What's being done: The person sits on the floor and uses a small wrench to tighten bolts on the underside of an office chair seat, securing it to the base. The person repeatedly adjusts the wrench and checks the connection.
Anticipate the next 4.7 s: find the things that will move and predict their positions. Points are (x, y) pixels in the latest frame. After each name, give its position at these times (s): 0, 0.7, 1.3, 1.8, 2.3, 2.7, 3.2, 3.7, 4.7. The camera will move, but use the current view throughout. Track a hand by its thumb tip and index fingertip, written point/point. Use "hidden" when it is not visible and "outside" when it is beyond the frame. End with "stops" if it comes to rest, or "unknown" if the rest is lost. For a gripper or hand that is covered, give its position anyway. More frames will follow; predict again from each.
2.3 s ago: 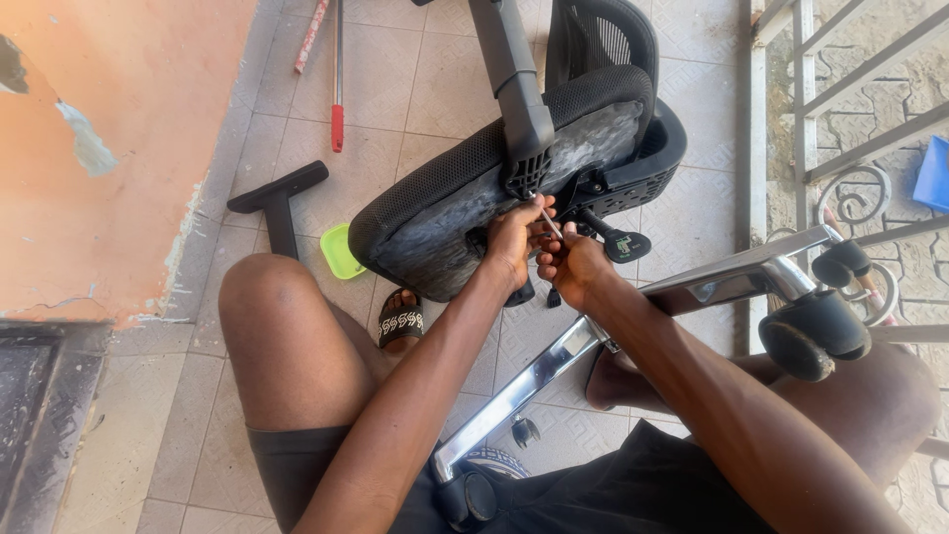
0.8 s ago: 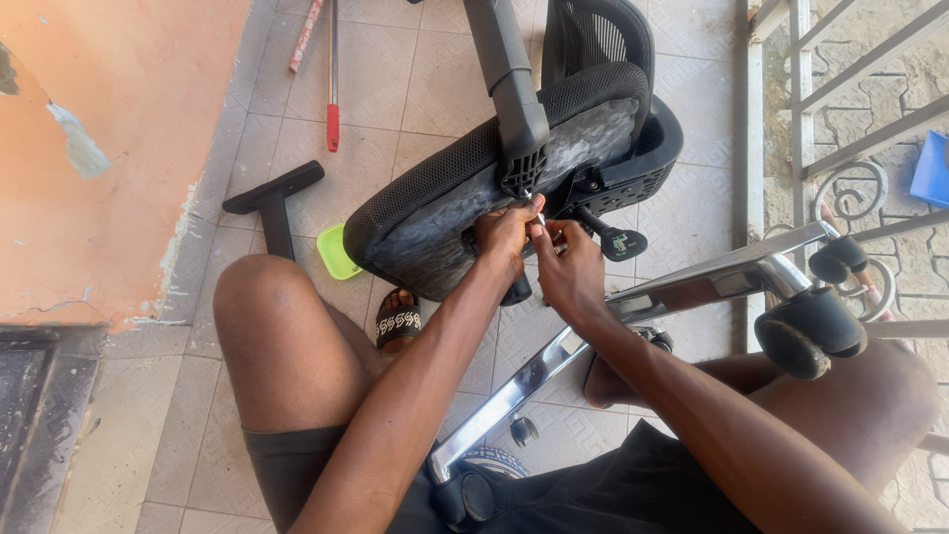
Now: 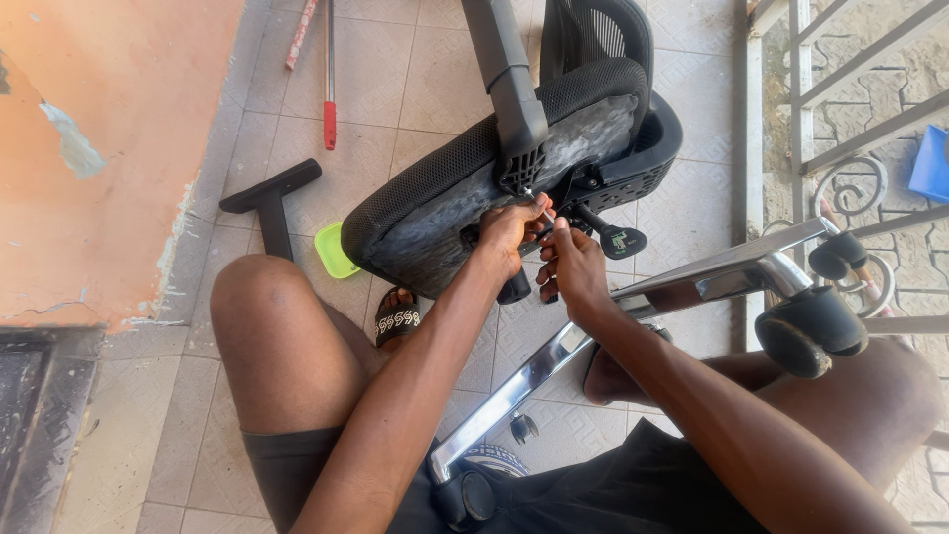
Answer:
left hand: (545, 196)/(548, 207) (541, 205)/(554, 207) (545, 198)/(532, 215) (544, 197)/(531, 220) (542, 201)/(544, 207) (543, 200)/(535, 210) (533, 200)/(552, 199) (539, 198)/(543, 203) (536, 197)/(558, 205)
right hand: (562, 217)/(544, 246) (568, 224)/(554, 237) (557, 222)/(544, 240) (550, 235)/(537, 239) (572, 220)/(551, 232) (535, 248)/(549, 241) (548, 238)/(546, 236) (562, 233)/(542, 248) (546, 236)/(550, 239)

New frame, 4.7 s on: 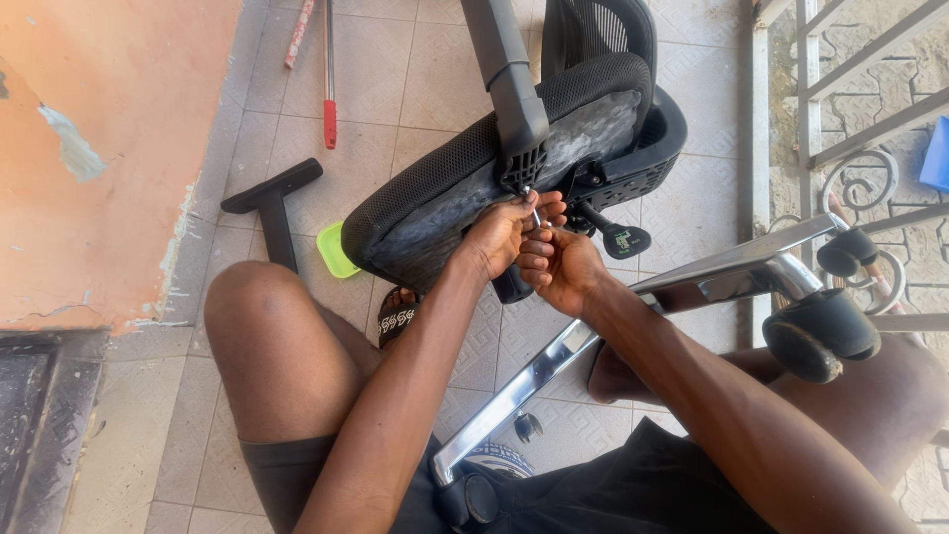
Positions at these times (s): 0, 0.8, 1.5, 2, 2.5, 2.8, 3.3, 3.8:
left hand: (533, 192)/(555, 200) (534, 199)/(549, 200) (538, 198)/(533, 207) (531, 199)/(549, 206) (541, 193)/(532, 207) (544, 193)/(525, 210) (537, 195)/(556, 205) (538, 197)/(544, 207)

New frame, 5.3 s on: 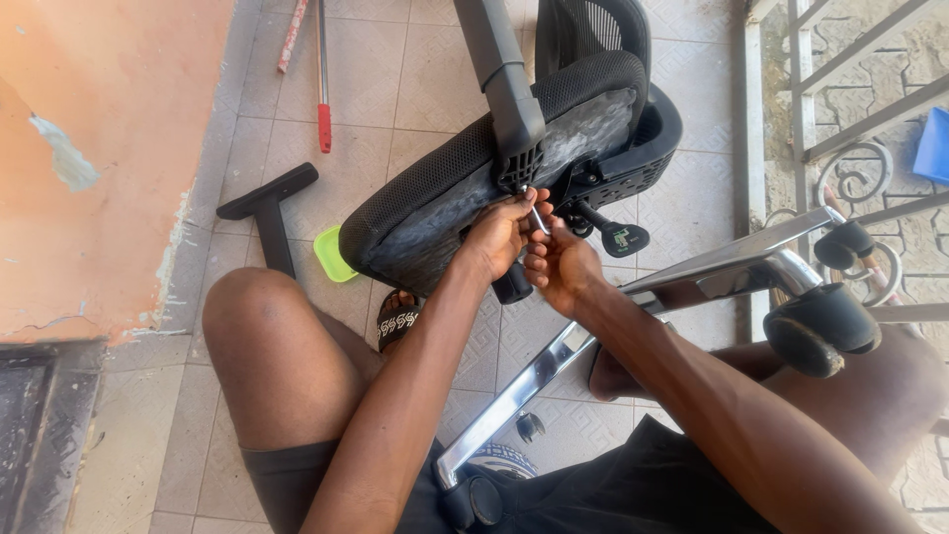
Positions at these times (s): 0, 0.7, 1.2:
right hand: (560, 215)/(537, 237) (546, 223)/(534, 246) (547, 229)/(538, 250)

